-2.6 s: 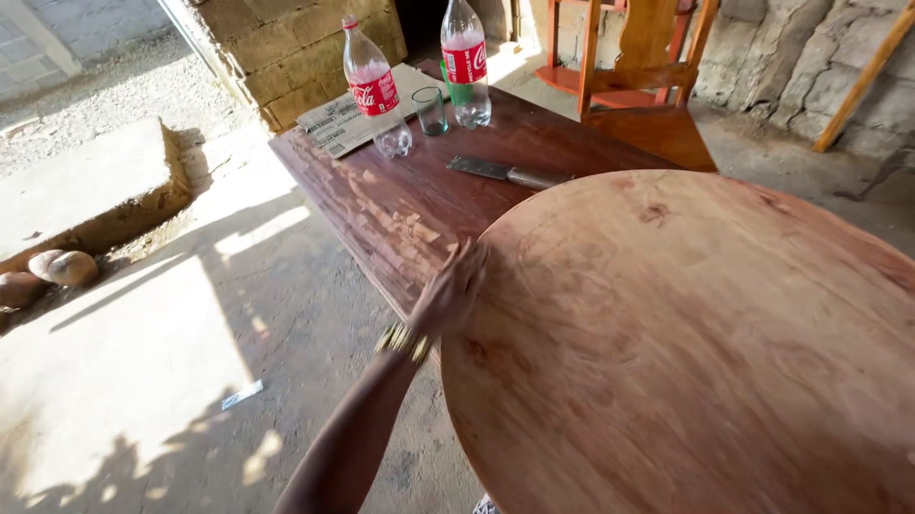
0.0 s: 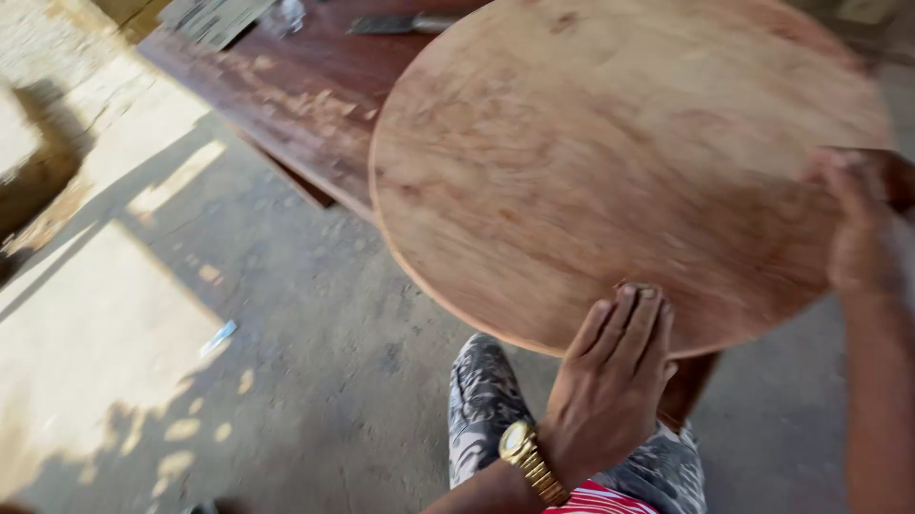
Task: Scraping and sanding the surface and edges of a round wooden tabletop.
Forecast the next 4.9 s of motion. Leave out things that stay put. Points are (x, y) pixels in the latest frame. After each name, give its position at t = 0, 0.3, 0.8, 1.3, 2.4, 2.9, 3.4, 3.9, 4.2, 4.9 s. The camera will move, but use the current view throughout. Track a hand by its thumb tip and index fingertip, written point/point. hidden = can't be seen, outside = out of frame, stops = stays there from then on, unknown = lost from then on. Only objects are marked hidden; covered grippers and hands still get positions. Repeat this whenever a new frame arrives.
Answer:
small folded piece of sandpaper: (638, 290) (646, 298) (876, 297) (613, 339) (684, 301) (756, 235) (783, 297) (821, 192) (829, 163) (834, 114)
left hand: (666, 363)/(658, 301) (619, 303)/(652, 276) (693, 357)/(694, 330) (478, 213)/(437, 151) (464, 224)/(421, 169) (453, 240)/(406, 187) (452, 241)/(406, 192) (436, 246)/(396, 211) (433, 245)/(389, 213) (444, 252)/(391, 211)
right hand: (835, 168)/(819, 184) (750, 359)/(750, 294) (879, 359)/outside (654, 370)/(627, 330) (711, 363)/(684, 313) (797, 273)/(783, 227) (766, 321)/(810, 268) (807, 251)/(813, 208) (816, 218)/(824, 164) (848, 151)/(841, 112)

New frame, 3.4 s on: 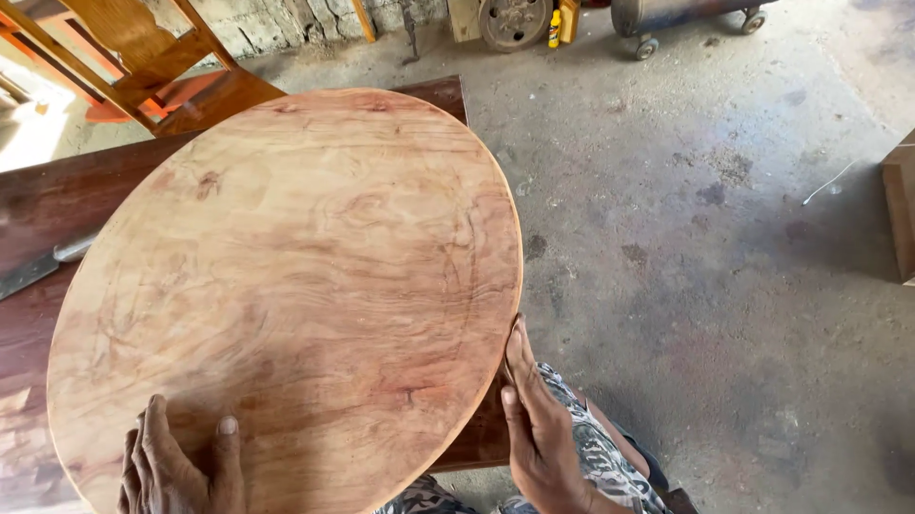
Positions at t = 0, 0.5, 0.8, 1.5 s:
small folded piece of sandpaper: (509, 360) (516, 254) (497, 240) (484, 204)
left hand: (235, 424)/(151, 402) (238, 426)/(174, 412) (234, 427)/(163, 419) (237, 436)/(150, 425)
right hand: (506, 386)/(516, 328) (528, 303)/(520, 266) (508, 283)/(497, 240) (503, 228)/(491, 200)

